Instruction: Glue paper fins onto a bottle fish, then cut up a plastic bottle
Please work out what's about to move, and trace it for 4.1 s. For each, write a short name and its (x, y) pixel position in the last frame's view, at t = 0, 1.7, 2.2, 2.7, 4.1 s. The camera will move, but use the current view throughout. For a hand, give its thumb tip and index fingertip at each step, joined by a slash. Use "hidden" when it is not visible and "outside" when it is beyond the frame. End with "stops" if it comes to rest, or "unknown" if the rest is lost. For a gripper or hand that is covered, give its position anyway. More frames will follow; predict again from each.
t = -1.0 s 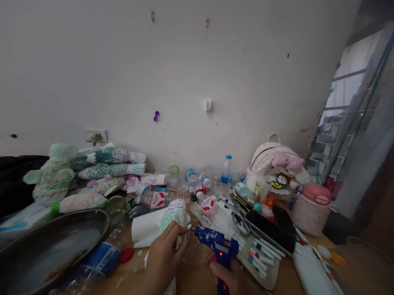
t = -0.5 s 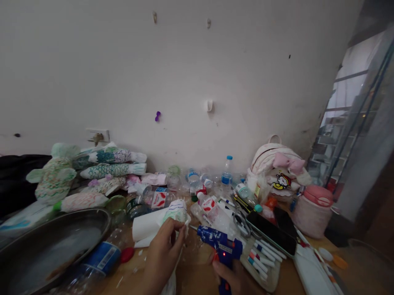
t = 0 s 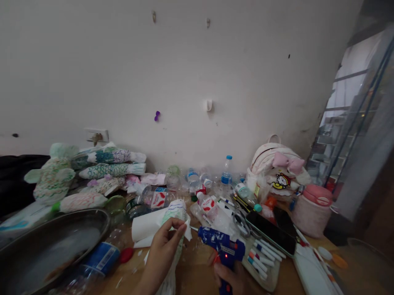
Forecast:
blue hot glue gun: hidden (223, 248) (221, 249) hidden (228, 237)
small white paper fin: (187, 230) (189, 234) (189, 229) (189, 228) (206, 252)
left hand: (188, 223)/(183, 230) (188, 227)/(187, 235) (186, 241)/(190, 235) (183, 236)/(188, 230) (198, 251)/(209, 256)

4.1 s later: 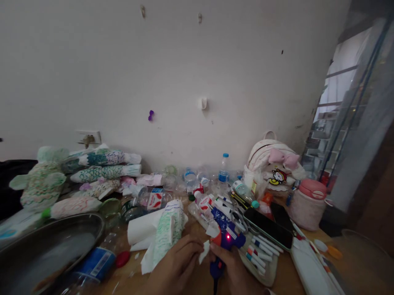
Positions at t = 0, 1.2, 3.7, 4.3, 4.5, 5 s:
left hand: (195, 251)/(207, 255) (193, 254)/(208, 255) (205, 254)/(209, 244) (203, 253)/(207, 240) (203, 255)/(208, 242) (200, 256)/(207, 244)

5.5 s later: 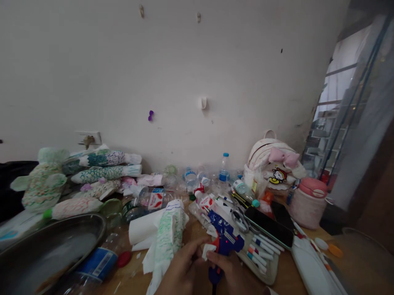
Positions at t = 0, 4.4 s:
left hand: (199, 257)/(209, 240) (178, 210)/(178, 212)

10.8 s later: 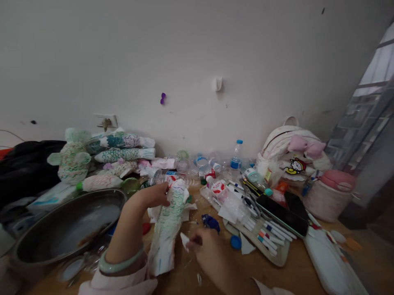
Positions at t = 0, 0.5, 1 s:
small white paper fin: (185, 241) (181, 227) (181, 226)
right hand: (189, 246)/(186, 250) (182, 224)/(185, 232) (180, 223)/(181, 230)

